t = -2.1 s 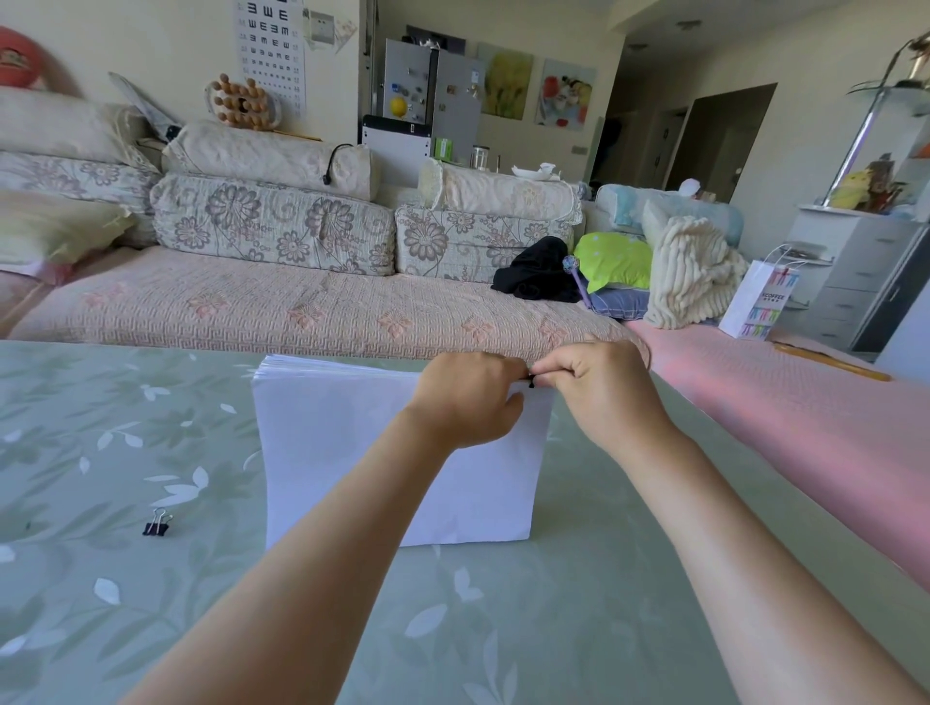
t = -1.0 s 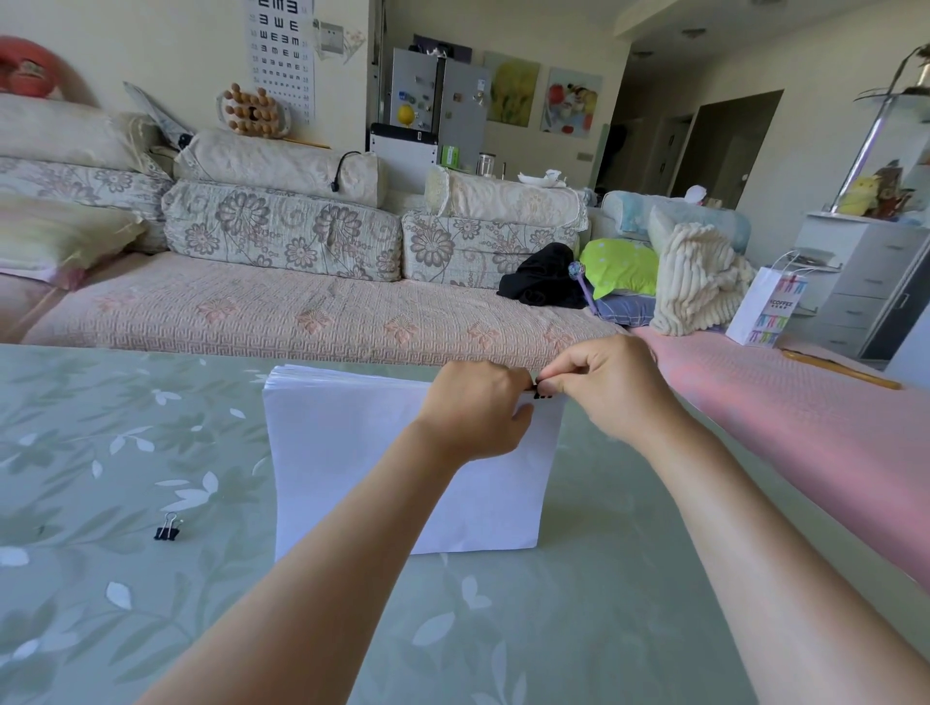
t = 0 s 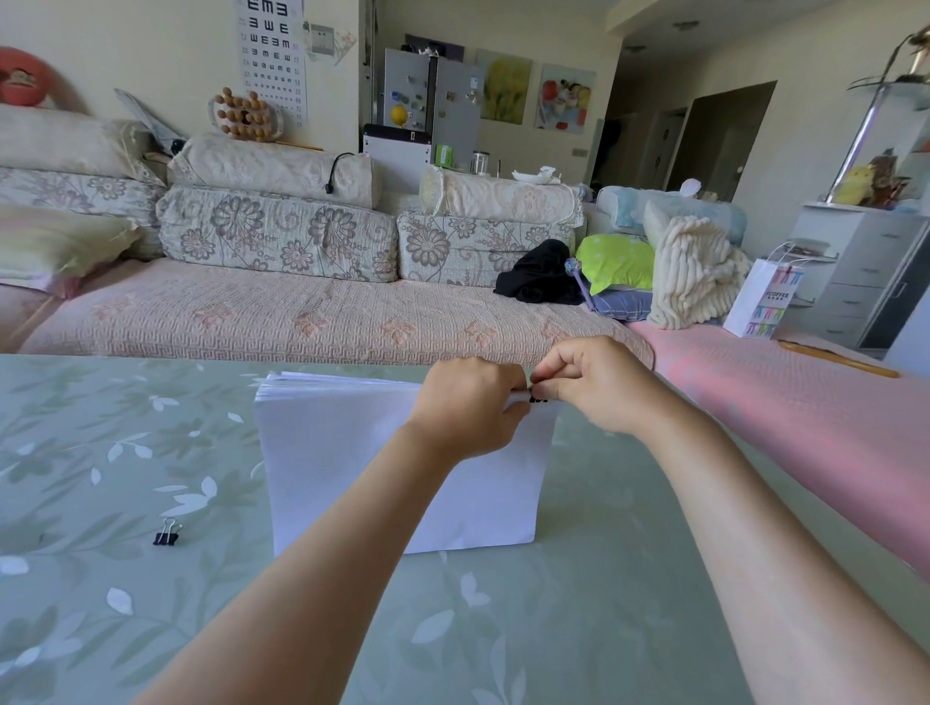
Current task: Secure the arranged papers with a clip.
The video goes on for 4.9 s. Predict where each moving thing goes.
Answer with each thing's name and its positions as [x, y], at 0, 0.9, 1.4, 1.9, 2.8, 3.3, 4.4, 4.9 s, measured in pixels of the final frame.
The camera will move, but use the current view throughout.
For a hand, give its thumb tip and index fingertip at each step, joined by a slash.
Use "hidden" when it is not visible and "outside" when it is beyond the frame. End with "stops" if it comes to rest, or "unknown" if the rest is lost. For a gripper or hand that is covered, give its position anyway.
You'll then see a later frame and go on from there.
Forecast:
stack of white papers: [405, 464] [415, 463] [427, 473] [430, 481] [429, 475] [434, 476] [439, 478] [431, 478]
left hand: [529, 394]/[517, 384] [538, 399]/[531, 382] [464, 407]/[461, 385] [326, 414]/[333, 398] [216, 578]/[237, 574] [281, 433]/[279, 414] [318, 400]/[319, 405] [308, 415]/[323, 401]
right hand: [534, 389]/[536, 385] [530, 373]/[537, 415] [537, 411]/[545, 409] [483, 408]/[479, 388] [362, 409]/[375, 394] [364, 413]/[375, 401] [347, 410]/[355, 403] [381, 414]/[396, 383]

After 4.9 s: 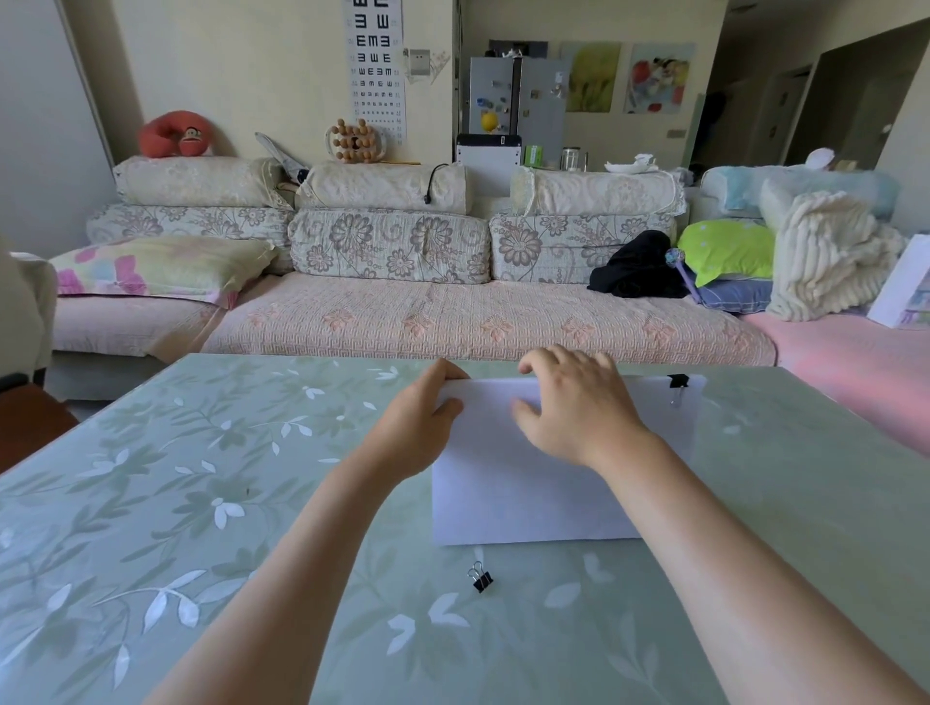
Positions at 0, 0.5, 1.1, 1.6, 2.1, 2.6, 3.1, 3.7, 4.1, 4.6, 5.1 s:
stack of white papers: [562, 458] [549, 461] [554, 463] [543, 464] [543, 464] [535, 462] [535, 463] [524, 466] [513, 466] stops
black binder clip: [679, 382] [678, 382] [677, 381] [664, 385] [661, 388] [650, 384] [650, 386] [644, 382] [628, 377] stops
black binder clip: [481, 579] [481, 579] [481, 579] [481, 579] [481, 579] [481, 579] [460, 538] [455, 383] stops
left hand: [453, 399]/[466, 387] [570, 408]/[568, 368] [495, 391]/[490, 390] [452, 405]/[428, 403] [462, 405]/[465, 400] [425, 391]/[422, 397] [426, 392]/[429, 393] [429, 387]/[437, 381] [427, 391]/[434, 388] [429, 391]/[434, 389] [426, 394]/[431, 396]
right hand: [515, 399]/[524, 373] [611, 399]/[607, 402] [593, 408]/[584, 390] [540, 408]/[533, 395] [507, 406]/[507, 397] [484, 470]/[472, 460] [465, 541]/[467, 538] [457, 382]/[455, 375] [447, 381]/[441, 376] stops

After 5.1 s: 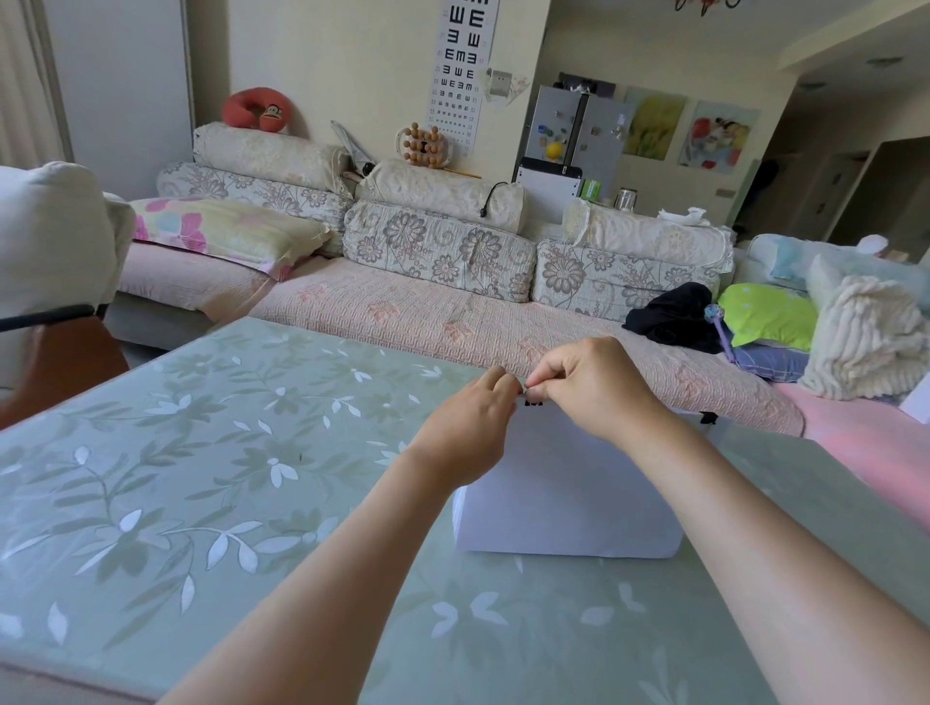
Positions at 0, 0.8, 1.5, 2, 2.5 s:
stack of white papers: [577, 481] [598, 501] [590, 489] [578, 480] [597, 400]
black binder clip: [708, 419] [717, 435] [725, 449] [648, 349] [585, 266]
black binder clip: [532, 398] [540, 417] [518, 402] hidden hidden
left hand: [508, 399]/[509, 401] [517, 407]/[524, 405] [502, 393]/[507, 393] [567, 420]/[567, 400] [540, 389]/[531, 386]
right hand: [530, 394]/[527, 391] [525, 400]/[547, 422] [575, 436]/[593, 428] [614, 437]/[624, 387] [632, 437]/[623, 444]

